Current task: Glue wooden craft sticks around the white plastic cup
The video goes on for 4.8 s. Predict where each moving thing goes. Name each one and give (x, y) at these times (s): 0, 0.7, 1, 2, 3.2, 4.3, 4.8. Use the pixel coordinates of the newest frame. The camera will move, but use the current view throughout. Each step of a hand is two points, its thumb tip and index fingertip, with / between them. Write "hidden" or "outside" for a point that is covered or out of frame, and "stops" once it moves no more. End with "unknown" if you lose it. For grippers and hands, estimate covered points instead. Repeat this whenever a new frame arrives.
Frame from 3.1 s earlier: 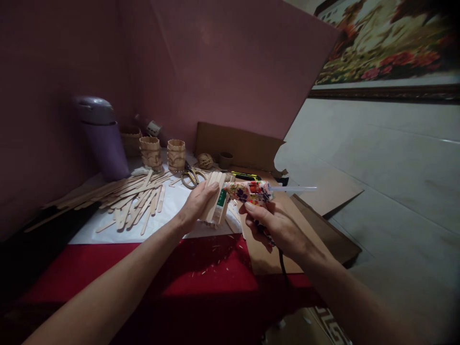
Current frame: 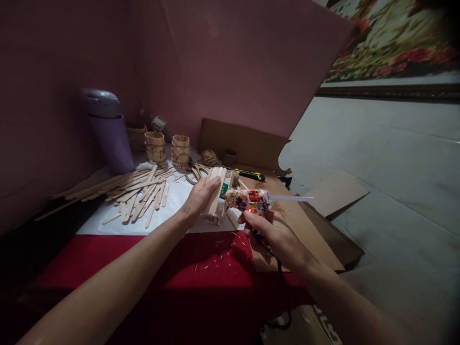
floral hot glue gun: (251, 202) (248, 208) (249, 206) (248, 215) (247, 218) (247, 218) (255, 206)
right hand: (243, 210)/(246, 232) (240, 217)/(252, 242) (241, 215)/(250, 240) (241, 224)/(256, 255) (239, 227)/(252, 255) (240, 227)/(254, 254) (247, 212)/(250, 236)

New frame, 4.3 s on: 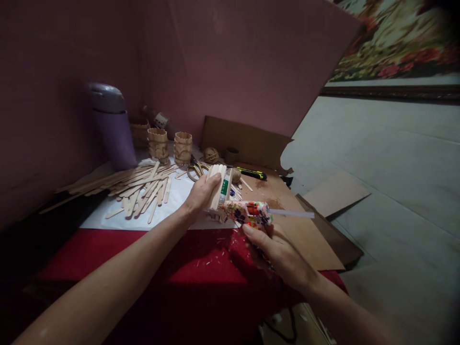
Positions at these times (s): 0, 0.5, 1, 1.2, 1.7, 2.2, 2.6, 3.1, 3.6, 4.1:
plastic cup covered with craft sticks: (220, 190) (220, 192) (201, 174) (200, 173) (207, 175) (214, 184) (219, 190) (221, 192) stops
floral hot glue gun: (251, 215) (261, 202) (270, 200) (267, 199) (277, 202) stops
wooden craft stick: hidden hidden hidden hidden hidden (231, 177) (226, 186) (228, 191) stops
left hand: (224, 174)/(222, 181) (223, 174)/(226, 186) (200, 162)/(207, 164) (195, 159)/(204, 161) (203, 162)/(212, 166) (212, 171)/(223, 176) (219, 176)/(229, 183) (221, 179)/(230, 188) (230, 179)/(231, 186) (238, 190)/(229, 184)
right hand: (243, 224)/(256, 251) (250, 208)/(253, 233) (270, 201)/(273, 201) (262, 200)/(263, 200) (228, 200)/(226, 202) (238, 161)/(238, 153) (238, 168)/(238, 168) (237, 170)/(236, 170) (238, 169)/(237, 170) (235, 172)/(234, 172)

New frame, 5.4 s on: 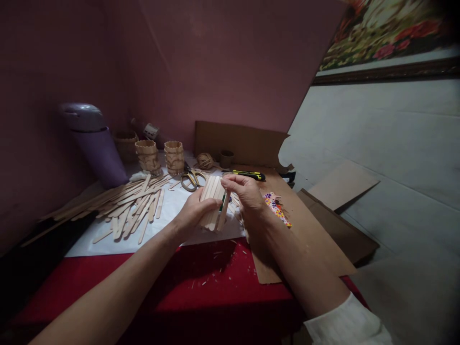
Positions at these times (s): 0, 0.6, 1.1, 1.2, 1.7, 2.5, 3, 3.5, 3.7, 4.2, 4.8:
plastic cup covered with craft sticks: (214, 203) (205, 197) (198, 192) (199, 192) (197, 191) (196, 191) (200, 191) (207, 195) (208, 196) (199, 190) (186, 185)
left hand: (223, 201)/(221, 192) (211, 188)/(213, 189) (206, 186)/(205, 184) (206, 186)/(205, 184) (207, 185)/(203, 186) (207, 184)/(203, 183) (207, 182)/(204, 181) (214, 185)/(206, 176) (216, 186)/(208, 176) (207, 184)/(193, 172) (199, 193)/(182, 169)
right hand: (220, 180)/(222, 184) (217, 184)/(215, 176) (203, 206)/(204, 206) (203, 207)/(204, 207) (204, 208)/(203, 209) (204, 208)/(203, 209) (219, 194)/(207, 189) (224, 192)/(211, 183) (224, 193)/(212, 186) (231, 185)/(219, 177) (234, 180)/(224, 181)

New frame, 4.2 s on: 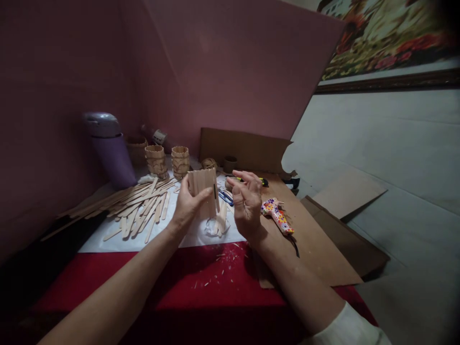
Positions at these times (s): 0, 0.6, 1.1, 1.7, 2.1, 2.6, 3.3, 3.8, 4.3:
plastic cup covered with craft sticks: (204, 194) (191, 188) (192, 192) (191, 192) (193, 192) (198, 190) (204, 189) (206, 188) (202, 186)
left hand: (211, 187)/(198, 176) (203, 196)/(188, 173) (202, 195)/(186, 167) (196, 201)/(186, 167) (195, 203)/(195, 179) (204, 189)/(204, 185) (211, 197)/(212, 185) (213, 201)/(212, 185) (208, 194)/(211, 185)
right hand: (235, 189)/(223, 181) (237, 184)/(228, 185) (233, 185)/(226, 187) (229, 188)/(223, 191) (230, 187)/(223, 192) (211, 207)/(210, 195) (209, 209)/(215, 187) (210, 205)/(218, 186) (223, 198)/(222, 187)

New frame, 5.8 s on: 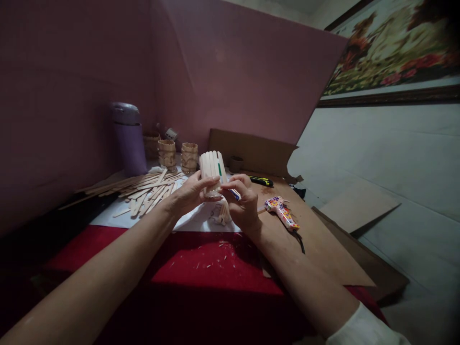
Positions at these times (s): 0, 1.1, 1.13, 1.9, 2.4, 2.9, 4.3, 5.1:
plastic cup covered with craft sticks: (213, 174) (204, 184) (204, 184) (196, 181) (196, 181) (196, 180) (194, 180) (189, 171)
wooden craft stick: hidden hidden hidden hidden (237, 204) (238, 202) (239, 194) (241, 194)
left hand: (222, 179)/(219, 173) (210, 196)/(210, 178) (209, 196)/(210, 178) (201, 188)/(199, 169) (203, 187)/(201, 170) (204, 187)/(201, 171) (204, 184)/(198, 170) (201, 165)/(187, 162)
right hand: (222, 187)/(220, 190) (243, 174)/(235, 179) (246, 173)/(236, 178) (239, 205)/(234, 204) (234, 194)/(239, 198) (236, 186)/(234, 181) (244, 195)/(243, 200) (236, 175)/(237, 177)

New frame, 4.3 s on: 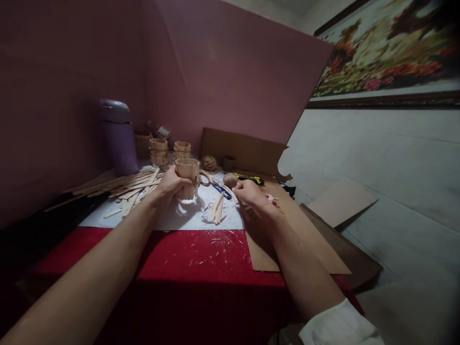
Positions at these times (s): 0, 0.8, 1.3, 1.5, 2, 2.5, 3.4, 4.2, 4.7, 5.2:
plastic cup covered with craft sticks: (187, 180) (182, 170) (175, 168) (170, 164) (162, 160) (192, 176) (168, 169) (224, 183) (227, 188) (230, 193)
wooden craft stick: (231, 193) (233, 193) (227, 196) (227, 198) (228, 199) (232, 203) hidden hidden hidden hidden
gold-handled scissors: (205, 177) (205, 177) (205, 177) (205, 177) (205, 177) (205, 177) (205, 177) (205, 177) (198, 172) (196, 183)
left hand: (197, 183)/(191, 170) (193, 165)/(180, 162) (180, 160)/(177, 162) (178, 156)/(167, 157) (175, 153)/(154, 152) (202, 178)/(186, 166) (184, 170)/(162, 162) (232, 205)/(215, 160) (237, 214)/(215, 159) (239, 220)/(222, 167)
right hand: (236, 194)/(235, 199) (227, 175)/(229, 176) (226, 174)/(227, 181) (225, 175)/(228, 183) (231, 179)/(230, 183) (232, 180)/(233, 185) (226, 186)/(226, 192) (202, 176)/(204, 180) (202, 176)/(203, 179) (199, 191)/(204, 185)

